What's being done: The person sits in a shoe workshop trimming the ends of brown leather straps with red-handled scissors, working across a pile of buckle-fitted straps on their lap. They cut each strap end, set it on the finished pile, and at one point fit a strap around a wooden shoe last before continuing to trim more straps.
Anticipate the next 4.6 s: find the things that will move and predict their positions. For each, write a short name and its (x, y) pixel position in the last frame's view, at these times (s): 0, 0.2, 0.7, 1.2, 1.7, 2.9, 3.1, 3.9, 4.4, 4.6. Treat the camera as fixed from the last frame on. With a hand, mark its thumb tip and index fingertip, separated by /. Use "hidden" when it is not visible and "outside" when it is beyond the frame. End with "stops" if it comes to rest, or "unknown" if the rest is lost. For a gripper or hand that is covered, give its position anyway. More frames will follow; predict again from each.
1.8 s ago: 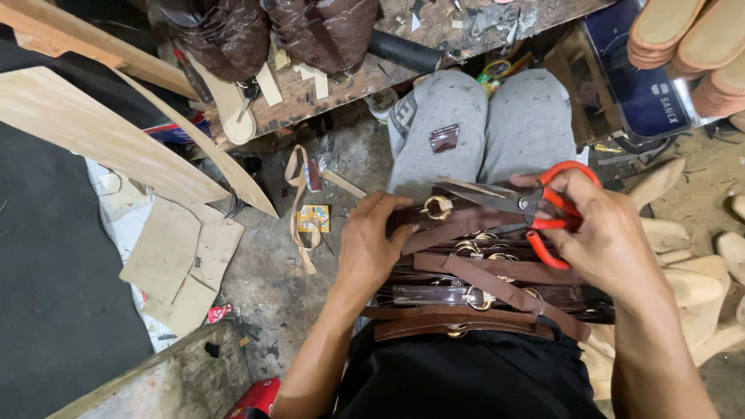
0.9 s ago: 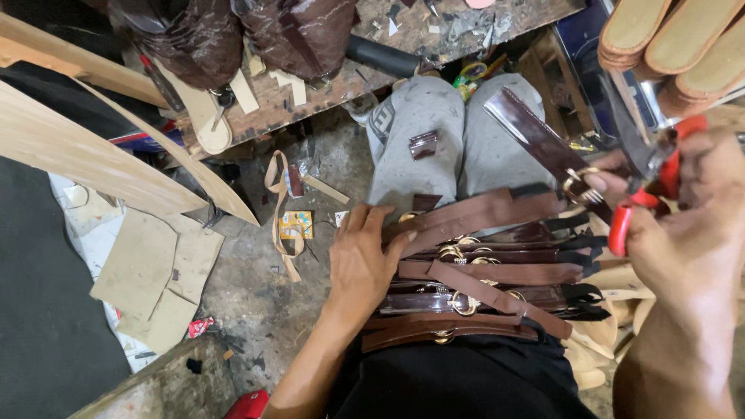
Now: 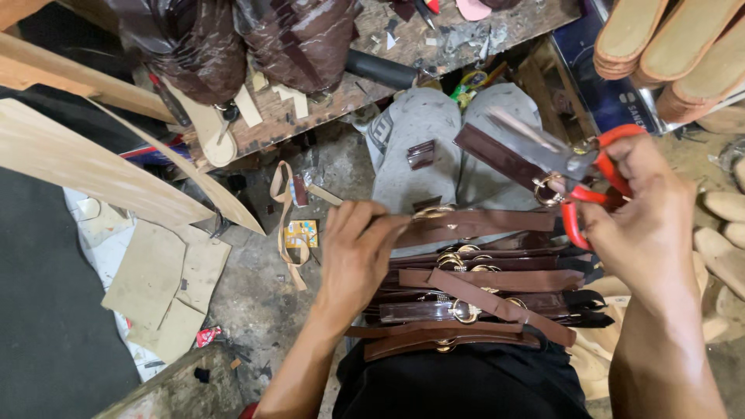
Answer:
red-handled scissors: (575, 164) (523, 167) (508, 183) (690, 143) (535, 164) (435, 142) (414, 128) (495, 77) (483, 80) (443, 72)
brown strap with gold buckle: (547, 189) (521, 189) (509, 196) (641, 178) (535, 192) (465, 174) (464, 173) (462, 163) stops
brown strap with gold buckle: (431, 213) (432, 224) (412, 236) (466, 186) (467, 191) (463, 174) stops
small brown leather piece: (420, 158) (420, 158) (420, 158) (420, 158) (420, 158) (420, 158) (420, 158) (415, 147) (425, 152) (404, 155)
small brown leather piece: (420, 149) (420, 149) (420, 149) (420, 149) (420, 149) hidden hidden (477, 115) (452, 118) hidden
left hand: (396, 234)/(398, 221) (397, 232)/(407, 213) (360, 242)/(361, 210) (420, 199)/(419, 179) (427, 207)/(423, 197) (414, 202)/(404, 178) (414, 201)/(403, 175) (421, 146)/(416, 135) (409, 154)/(420, 149) (397, 161)/(402, 145)
right hand: (581, 193)/(599, 164) (558, 198)/(562, 156) (556, 208)/(549, 170) (665, 180)/(684, 167) (575, 193)/(572, 154) (474, 157)/(466, 128) (443, 153)/(440, 117) (486, 121)/(499, 104) (464, 125)/(467, 106) (431, 117)/(441, 97)

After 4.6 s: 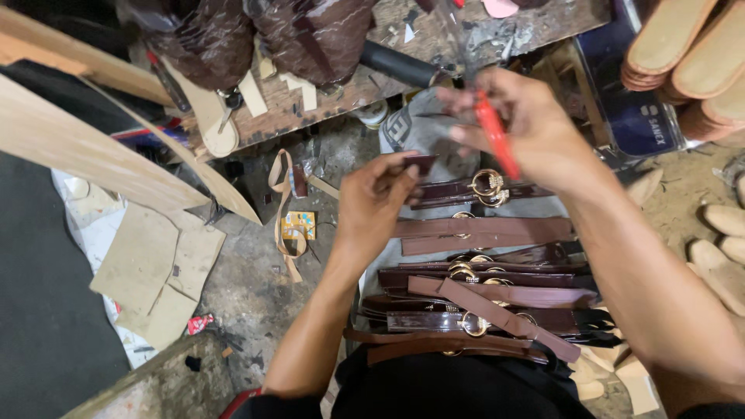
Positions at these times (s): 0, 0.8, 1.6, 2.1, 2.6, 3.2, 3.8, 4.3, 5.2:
red-handled scissors: (475, 84) (440, 144) (411, 147) (453, 136) (429, 303) (409, 274) (412, 245) (484, 225) (488, 203)
brown strap with gold buckle: (487, 183) (465, 186) (451, 185) (448, 186) (464, 190) (463, 204) (453, 183) (450, 176) (450, 176)
small brown leather piece: (419, 164) (419, 190) (400, 187) (406, 188) (403, 199) (403, 225) (399, 199) (396, 176) (424, 204)
small brown leather offcut: hidden hidden hidden hidden hidden hidden hidden (400, 173) (441, 146)
left hand: (414, 173)/(420, 156) (402, 195)/(401, 182) (369, 170)/(397, 177) (395, 190)/(395, 179) (391, 202)/(391, 187) (393, 233)/(391, 220) (387, 206)/(387, 193) (384, 175)/(382, 165) (420, 213)/(413, 205)
right hand: (457, 132)/(470, 111) (446, 186)/(455, 169) (431, 185)/(434, 166) (438, 190)/(447, 171) (434, 313)/(409, 351) (408, 289)/(376, 309) (413, 257)/(397, 296) (471, 240)/(455, 268) (451, 236)/(470, 239)

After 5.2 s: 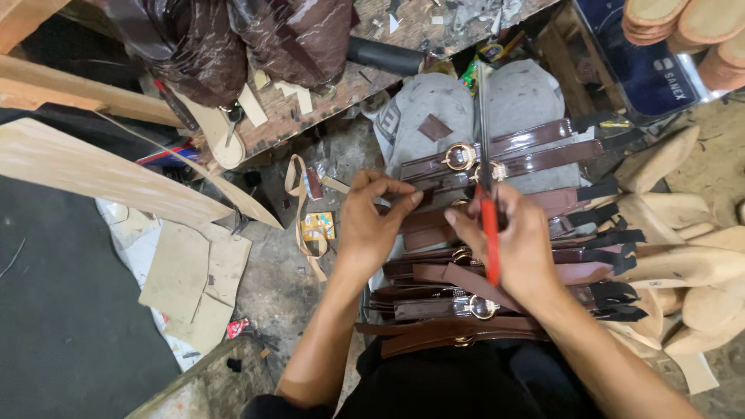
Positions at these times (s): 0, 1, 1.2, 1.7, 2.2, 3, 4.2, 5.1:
red-handled scissors: (485, 180) (444, 140) (441, 141) (451, 284) (428, 253) (431, 245) (480, 121) (544, 98)
brown strap with gold buckle: (491, 172) (478, 176) (478, 176) (479, 178) (477, 189) (473, 185) (486, 174) hidden
small brown leather piece: (421, 189) (417, 186) (417, 184) (409, 185) (413, 207) (410, 201) (334, 190) (341, 185)
left hand: (417, 198)/(410, 191) (399, 184)/(409, 183) (410, 192)/(409, 183) (397, 194)/(398, 182) (399, 216)/(399, 203) (401, 211)/(398, 199) (325, 201)/(321, 192) (332, 193)/(329, 185)
right hand: (451, 219)/(471, 219) (440, 183)/(451, 167) (437, 185)/(449, 167) (465, 290)/(442, 331) (433, 266)/(413, 303) (440, 259)/(422, 298) (510, 153)/(500, 126) unknown

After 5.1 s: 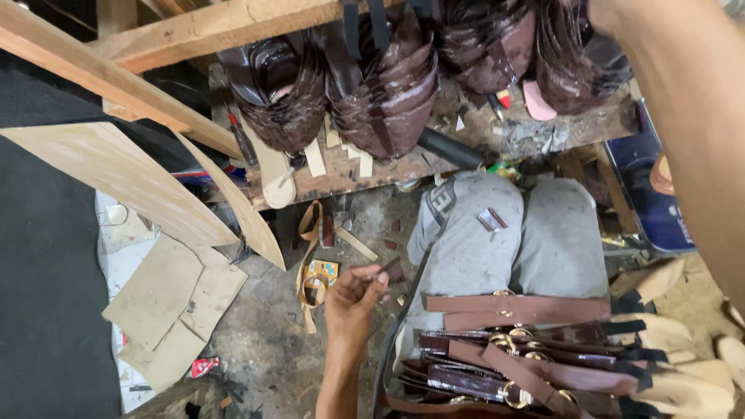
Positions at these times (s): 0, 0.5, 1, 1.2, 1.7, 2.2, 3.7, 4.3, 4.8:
red-handled scissors: (619, 261) (659, 260) (663, 314) (668, 310) (673, 311) (673, 315) (680, 326) (586, 300) (611, 312)
brown strap with gold buckle: (504, 305) (504, 305) (514, 326) (511, 325) (511, 324) (512, 325) (517, 327) (510, 330) (519, 334)
small brown leather piece: (392, 272) (489, 276) (507, 249) (506, 243) (508, 262) (487, 282) (440, 266) (498, 240) (511, 250)
left hand: (383, 279)/(380, 269) (477, 275)/(473, 265) (493, 251)/(492, 242) (498, 236)/(496, 227) (497, 259)/(492, 253) (474, 284)/(472, 267) (430, 257)/(427, 252) (489, 235)/(484, 228) (471, 356)/(472, 329)

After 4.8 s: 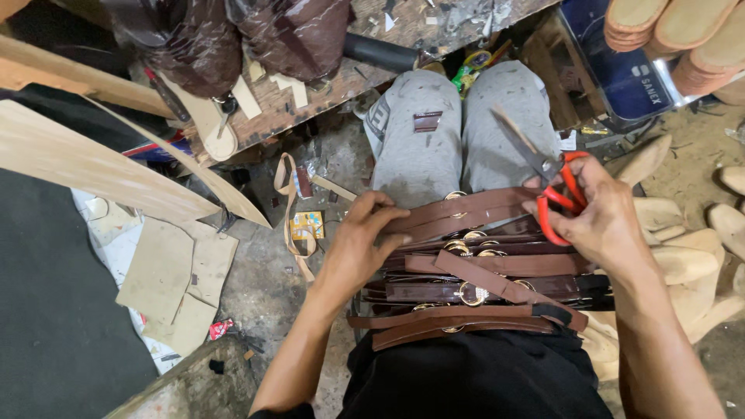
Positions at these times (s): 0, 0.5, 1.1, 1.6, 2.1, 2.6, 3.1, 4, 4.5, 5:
red-handled scissors: (547, 166) (559, 147) (571, 116) (530, 201) (594, 170) (599, 142) (551, 216) (589, 177) (550, 129) (526, 147)
brown strap with gold buckle: (456, 208) (482, 151) (479, 163) stops
brown strap with gold buckle: (459, 222) (459, 222) (459, 222) (467, 219) (490, 195) (481, 166) (472, 194) stops
brown strap with gold buckle: (508, 290) (508, 290) (508, 290) (508, 290) (508, 290) (508, 290) (514, 291) (486, 223) (483, 170) hidden
left hand: (408, 236)/(405, 211) (393, 177)/(387, 160) (397, 187)/(390, 174) (414, 251)/(418, 222) (406, 226)/(404, 218) (402, 203)/(397, 189) (460, 278)/(464, 247) (409, 227)/(409, 212) (398, 202)/(393, 191) (408, 185)/(399, 165)
right hand: (534, 206)/(558, 182) (584, 184)/(589, 152) (597, 158)/(610, 130) (560, 223)/(571, 194) (580, 200)/(607, 179) (579, 172)/(607, 155) (555, 249)/(554, 221) (583, 220)/(585, 191) (582, 175)/(586, 138) (521, 187)/(531, 159)

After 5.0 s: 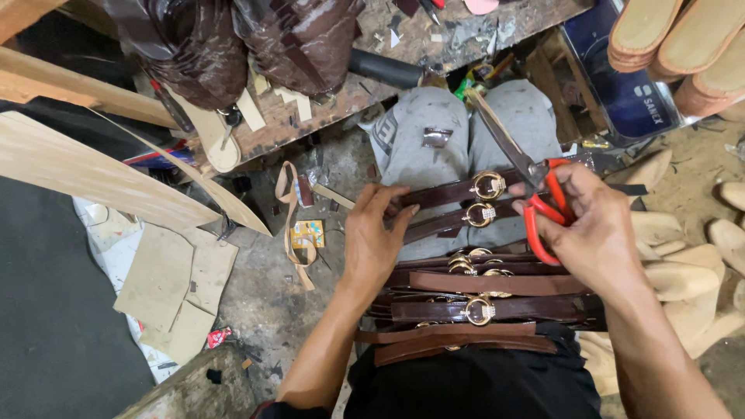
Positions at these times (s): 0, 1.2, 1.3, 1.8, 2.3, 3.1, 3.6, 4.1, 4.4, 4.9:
red-handled scissors: (533, 172) (450, 107) (428, 134) (412, 155) (415, 156) (425, 184) (419, 155) (421, 149) stops
brown strap with gold buckle: (489, 185) (466, 189) (464, 189) (462, 188) (463, 190) (468, 186) (467, 188) stops
small brown leather piece: (436, 137) (429, 166) (425, 191) (422, 198) stops
left hand: (413, 207)/(405, 187) (396, 196)/(402, 187) (396, 200)/(402, 188) (411, 208)/(411, 193) (412, 205)/(414, 191) (410, 205)/(411, 196) (410, 211)/(413, 194) (407, 207)/(415, 194) (409, 211)/(414, 195) (414, 215)/(416, 196)
right hand: (528, 212)/(538, 185) (444, 159)/(458, 137) (446, 179)/(451, 156) (433, 190)/(440, 164) (436, 192)/(441, 163) (445, 211)/(462, 181) (443, 196)/(445, 172) (438, 195)/(441, 174) (433, 197)/(437, 174) (431, 198)/(440, 173)

